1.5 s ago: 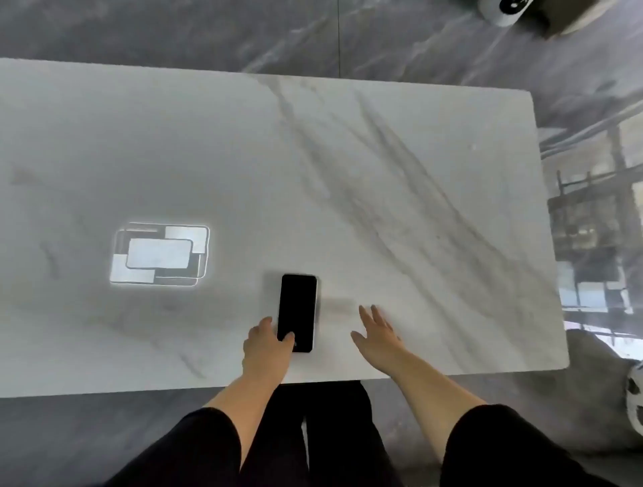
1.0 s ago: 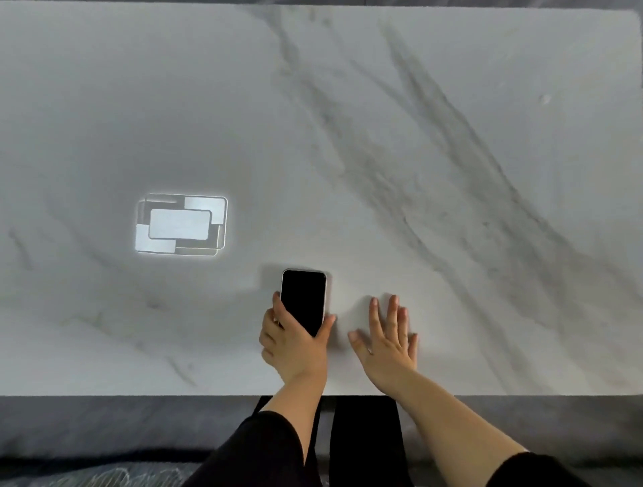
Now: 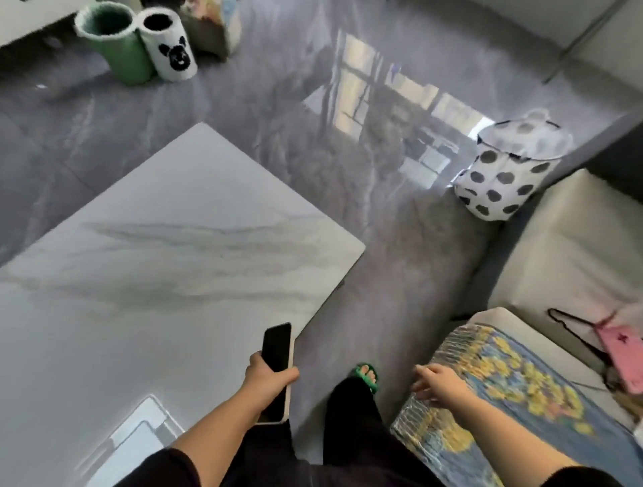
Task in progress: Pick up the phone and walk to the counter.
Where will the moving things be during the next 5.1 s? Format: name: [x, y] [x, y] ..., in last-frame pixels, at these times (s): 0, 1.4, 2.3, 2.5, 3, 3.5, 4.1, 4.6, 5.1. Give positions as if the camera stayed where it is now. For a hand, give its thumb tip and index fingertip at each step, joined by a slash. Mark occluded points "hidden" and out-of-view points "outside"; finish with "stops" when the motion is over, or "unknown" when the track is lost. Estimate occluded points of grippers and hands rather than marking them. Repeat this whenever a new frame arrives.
black smartphone in light case: [276, 372] [382, 110] [246, 60] [209, 26] [140, 21] outside outside outside outside
left hand: [296, 372]/[271, 357] [392, 113]/[368, 122] [257, 65]/[254, 80] [221, 42]/[214, 43] [155, 27]/[155, 50] [18, 8]/[29, 39] outside outside outside
right hand: [418, 371]/[414, 383] [465, 118]/[465, 123] [303, 32]/[304, 37] [281, 16]/[284, 19] outside outside outside outside outside

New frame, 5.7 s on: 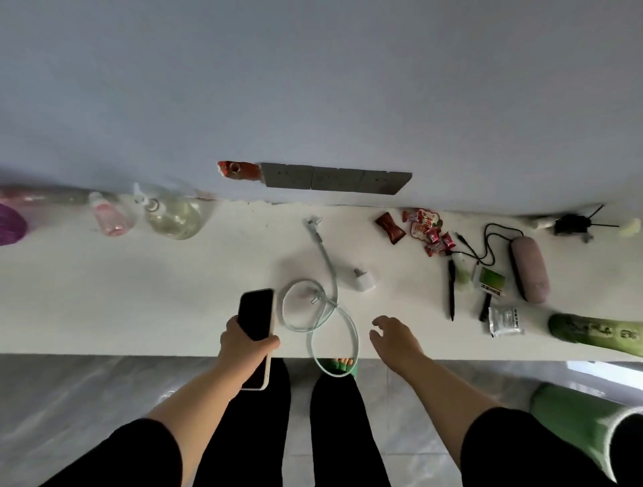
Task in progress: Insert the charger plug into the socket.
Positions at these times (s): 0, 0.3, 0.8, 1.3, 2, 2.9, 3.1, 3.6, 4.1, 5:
black smartphone in light case: [255, 336] [255, 283] [269, 267] [275, 260] stops
white charger plug: [365, 280] [365, 280] [365, 280] [365, 280] [359, 280] [319, 224] [328, 221] [334, 208] [332, 197] [332, 195]
left hand: [277, 342]/[255, 326] [273, 301]/[248, 281] [284, 287]/[249, 263] [346, 285]/[329, 276] [371, 277]/[352, 270] [310, 215]/[321, 209] [331, 222]/[334, 217] [323, 201]/[330, 200] [333, 194]/[335, 199] [333, 191]/[334, 198]
right hand: [374, 331]/[374, 322] [360, 308]/[380, 282] [348, 311]/[380, 286] [348, 308]/[381, 284] [356, 310]/[373, 276] [344, 282]/[365, 252] stops

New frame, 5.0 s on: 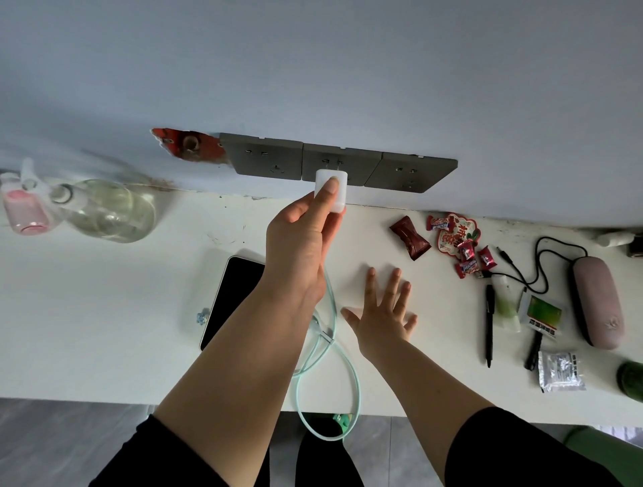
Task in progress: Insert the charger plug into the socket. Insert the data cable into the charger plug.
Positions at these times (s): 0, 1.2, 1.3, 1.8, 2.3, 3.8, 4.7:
white charger plug: [331, 189] [332, 177] stops
mint green data cable: [328, 339] [328, 339] [328, 339] [328, 339] [326, 336] [312, 323] [307, 324]
left hand: [332, 182]/[334, 193] [330, 184]/[332, 184] [333, 184]/[332, 181] [326, 189]/[328, 184] [321, 235]/[298, 241] [330, 207]/[341, 215] [333, 200]/[345, 208]

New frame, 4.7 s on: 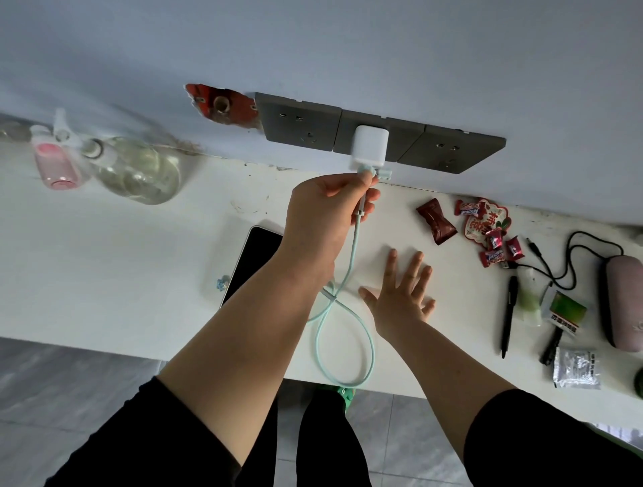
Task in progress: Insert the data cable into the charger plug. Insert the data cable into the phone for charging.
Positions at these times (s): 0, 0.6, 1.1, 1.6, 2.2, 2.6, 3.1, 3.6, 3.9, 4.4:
black smartphone in light case: [251, 265] [251, 265] [251, 265] [252, 278] [240, 266] [238, 270] [211, 262] [257, 278] [257, 297] [272, 275]
mint green data cable: [337, 296] [337, 296] [323, 314] [309, 319] [295, 317] [284, 304] [149, 327] [61, 478] [77, 486] [107, 458]
left hand: [368, 173]/[380, 182] [331, 288]/[321, 307] [290, 324]/[290, 326] [181, 329]/[185, 334] [176, 329]/[176, 335] [172, 321]/[173, 329] [78, 388]/[91, 363] unknown
right hand: [361, 286]/[395, 250] [362, 286]/[394, 250] [354, 322]/[346, 328] [239, 273]/[285, 287] [223, 256]/[275, 280] [219, 261]/[242, 265] [187, 256]/[181, 232] [288, 197]/[230, 216] [310, 196]/[213, 227] [351, 149]/[201, 205]

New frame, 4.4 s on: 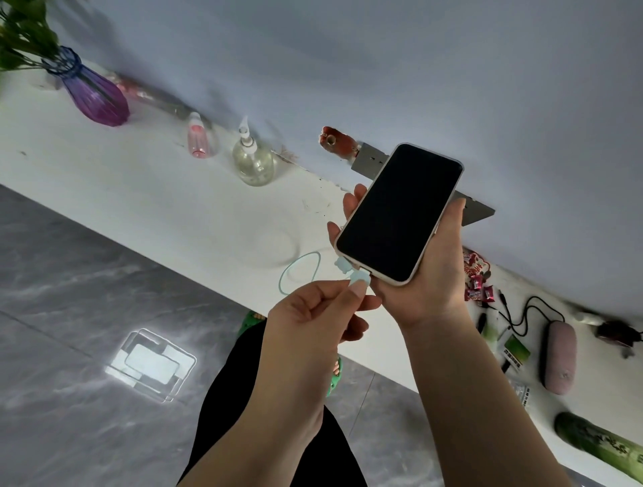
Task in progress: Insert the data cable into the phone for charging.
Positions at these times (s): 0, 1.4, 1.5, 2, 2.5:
black smartphone in light case: [400, 214] [431, 337] [425, 328] [409, 295] [412, 292]
mint green data cable: [303, 270] [344, 292] stops
left hand: [359, 280]/[375, 291] [413, 281]/[434, 306] [407, 279]/[425, 301] [395, 272]/[413, 280] [403, 283]/[416, 280]
right hand: [439, 182]/[386, 184] [464, 330]/[421, 325] [457, 321]/[417, 318] [430, 295]/[408, 295] [431, 298]/[418, 299]

